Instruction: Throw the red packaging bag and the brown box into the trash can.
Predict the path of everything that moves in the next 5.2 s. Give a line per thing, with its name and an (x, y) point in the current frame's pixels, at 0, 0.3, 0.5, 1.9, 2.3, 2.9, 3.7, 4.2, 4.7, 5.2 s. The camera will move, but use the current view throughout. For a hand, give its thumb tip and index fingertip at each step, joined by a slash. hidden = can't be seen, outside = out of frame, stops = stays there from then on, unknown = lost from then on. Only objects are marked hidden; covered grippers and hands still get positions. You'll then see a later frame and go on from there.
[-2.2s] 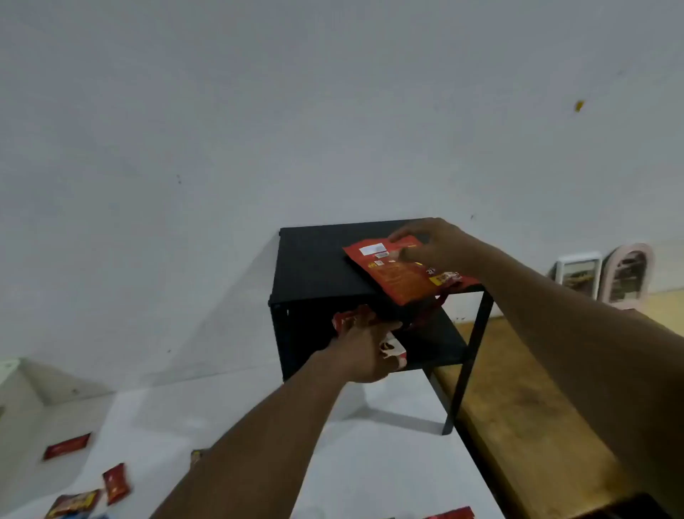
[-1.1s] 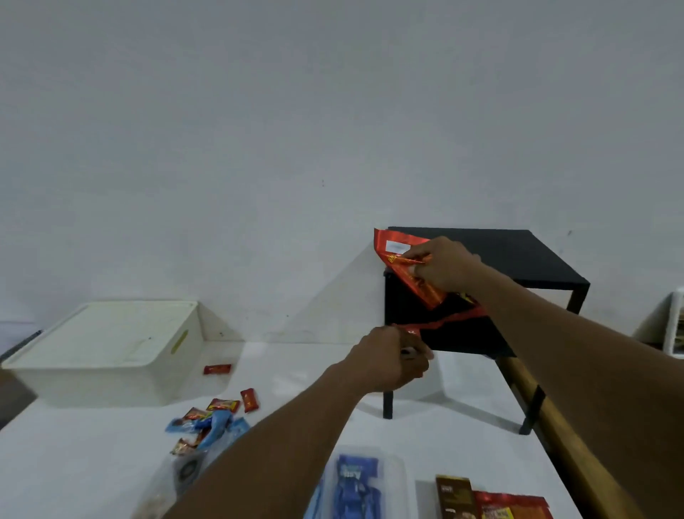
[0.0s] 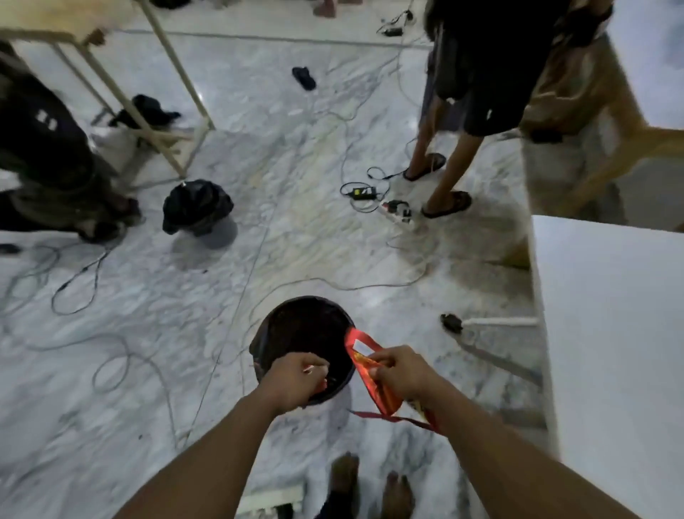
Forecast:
orange-red torn packaging bag: (373, 372) (326, 350) (322, 353) hidden hidden hidden hidden hidden hidden hidden
small red Astor package: (320, 380) (303, 352) (298, 355) hidden hidden hidden hidden hidden hidden hidden
brown Nextar box: hidden hidden hidden hidden hidden hidden hidden outside (381, 323) (286, 362)
red snack pouch with torn top strip: hidden hidden hidden hidden hidden hidden hidden hidden (498, 327) (331, 351)
left hand: (326, 368)/(331, 370) (304, 341)/(308, 341) (299, 344)/(300, 343) unknown
right hand: (374, 376)/(366, 365) (326, 349)/(321, 345) (316, 345)/(312, 344) unknown

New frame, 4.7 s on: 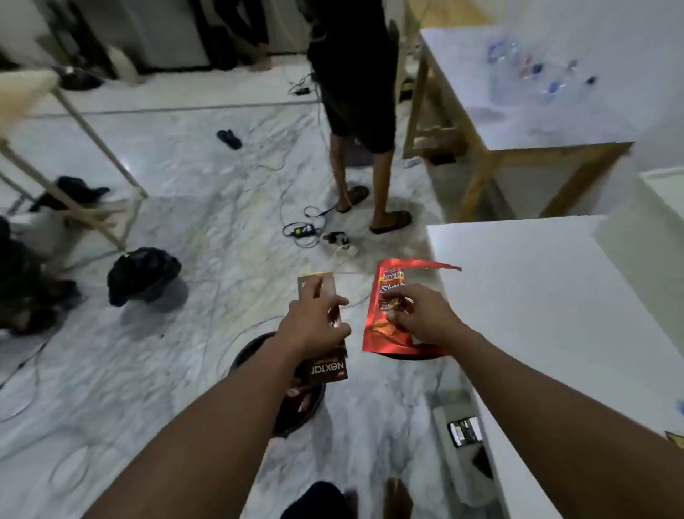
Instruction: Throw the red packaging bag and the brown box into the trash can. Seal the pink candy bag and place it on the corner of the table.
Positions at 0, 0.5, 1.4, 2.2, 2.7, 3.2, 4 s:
brown Nextar box: (323, 326) (259, 397) (254, 378) hidden hidden hidden hidden
red snack pouch with torn top strip: (402, 308) (298, 376) (274, 368) hidden hidden hidden hidden
clear bag of pink candy: (637, 489) (637, 489) (637, 489) (637, 489) (637, 489) (639, 486) outside
left hand: (348, 329)/(348, 304) (274, 383)/(270, 374) (282, 339)/(287, 331) outside outside outside outside
right hand: (387, 321)/(383, 300) (290, 377)/(286, 370) (295, 330)/(292, 328) outside outside outside outside

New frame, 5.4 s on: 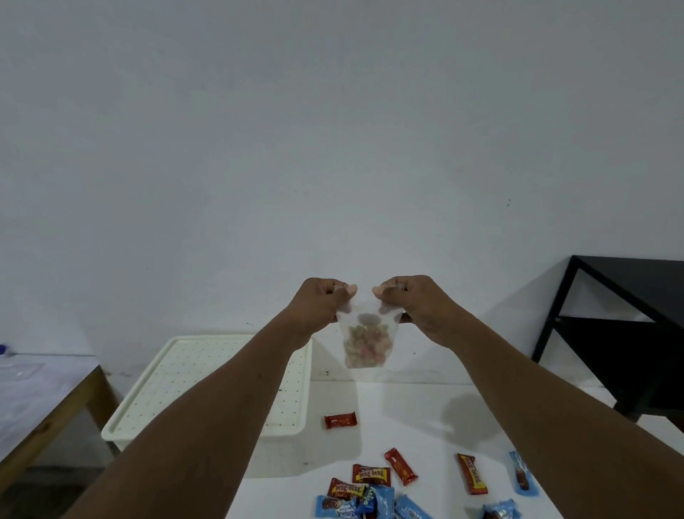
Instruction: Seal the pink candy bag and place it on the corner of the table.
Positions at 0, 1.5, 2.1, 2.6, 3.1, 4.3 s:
clear bag of pink candy: (368, 335) (387, 334) (367, 333) (374, 330) (381, 332) (382, 332)
left hand: (355, 285)/(354, 297) (359, 304)/(371, 298) (371, 291)/(363, 294) (368, 278)/(366, 283) (378, 286)/(374, 293) (372, 286)/(366, 295)
right hand: (375, 288)/(375, 297) (383, 303)/(386, 315) (386, 295)/(393, 301) (391, 282)/(393, 290) (399, 286)/(403, 294) (392, 289)/(393, 295)

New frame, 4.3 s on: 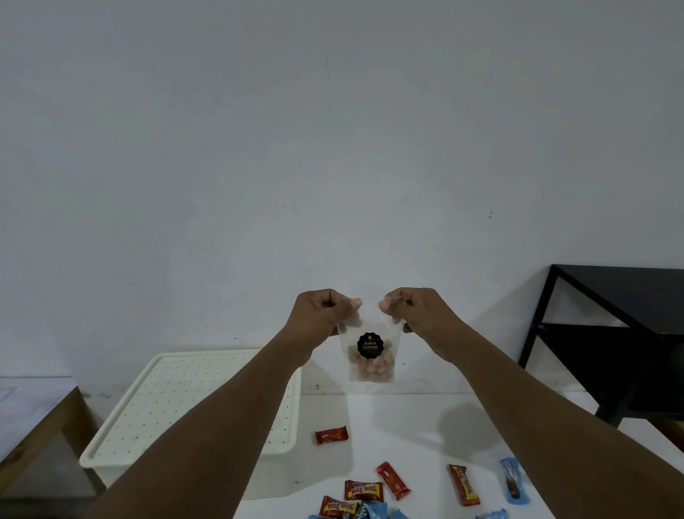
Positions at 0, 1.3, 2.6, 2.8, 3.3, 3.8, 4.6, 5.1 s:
clear bag of pink candy: (371, 347) (430, 344) (439, 342) (440, 347) (436, 350) (432, 349) (425, 344) (430, 340)
left hand: (360, 301)/(354, 310) (435, 302)/(426, 306) (442, 297)/(432, 310) (446, 305)/(437, 313) (440, 294)/(433, 310) (429, 308)/(424, 325) (423, 300)/(413, 326) (418, 335)/(424, 323)
right hand: (380, 303)/(381, 309) (449, 301)/(446, 305) (454, 300)/(458, 305) (449, 304)/(450, 306) (450, 300)/(461, 307) (441, 307)/(434, 302) (439, 303)/(436, 295) (444, 299)/(445, 298)

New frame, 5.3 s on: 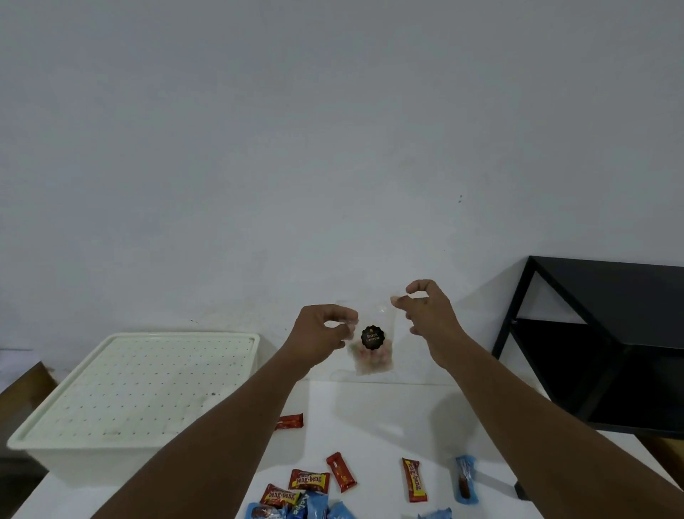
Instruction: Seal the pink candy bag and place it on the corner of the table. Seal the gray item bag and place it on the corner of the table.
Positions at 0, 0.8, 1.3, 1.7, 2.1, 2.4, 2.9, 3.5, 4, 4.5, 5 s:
clear bag of pink candy: (373, 339) (358, 378) (350, 376) stops
clear bag of dark gray items: hidden hidden hidden outside outside outside (308, 508) (296, 445) (288, 439) (298, 442) (287, 456)
left hand: (351, 327)/(356, 320) (347, 362)/(349, 352) (340, 370)/(339, 357) (341, 419)/(335, 417) outside outside (307, 466)/(300, 464) (297, 396)/(297, 402) (300, 386)/(296, 396) (298, 383)/(299, 389) (300, 384)/(298, 390)
right hand: (393, 298)/(403, 294) (370, 362)/(366, 356) (366, 368)/(363, 363) (362, 415)/(359, 416) outside outside (327, 480)/(338, 481) (310, 399)/(319, 407) (316, 390)/(320, 399) (325, 387)/(323, 397) (316, 383)/(316, 394)

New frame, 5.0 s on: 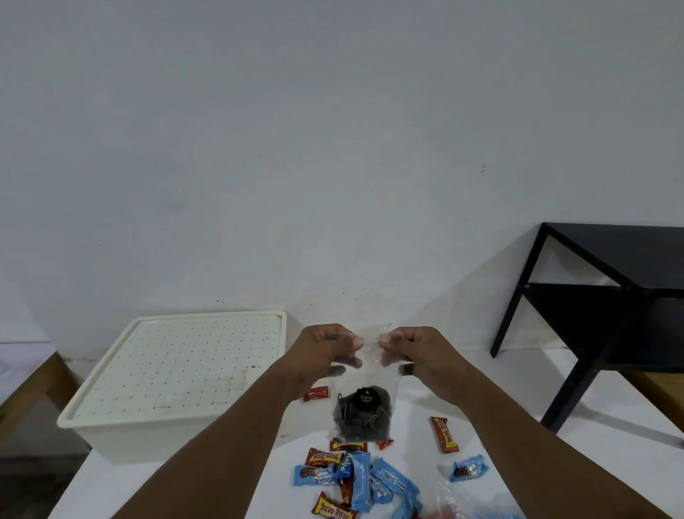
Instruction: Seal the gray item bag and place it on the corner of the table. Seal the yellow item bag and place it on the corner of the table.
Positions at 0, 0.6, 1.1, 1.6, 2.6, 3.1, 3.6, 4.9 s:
clear bag of dark gray items: (363, 401) (366, 404) (377, 400) (386, 370) (420, 358) (409, 343) (408, 350) (408, 350)
clear bag of pale yellow snacks: outside outside outside outside outside outside outside (398, 419)
left hand: (364, 339)/(361, 346) (365, 343)/(362, 353) (374, 346)/(369, 366) (360, 335)/(361, 354) (410, 349)/(411, 343) (394, 345)/(394, 337) (414, 418)/(408, 415) (392, 381)/(390, 381)
right hand: (379, 338)/(376, 349) (383, 336)/(383, 345) (381, 339)/(378, 334) (405, 327)/(404, 320) (433, 341)/(428, 337) (422, 333)/(420, 328) (435, 413)/(434, 415) (426, 386)/(429, 392)

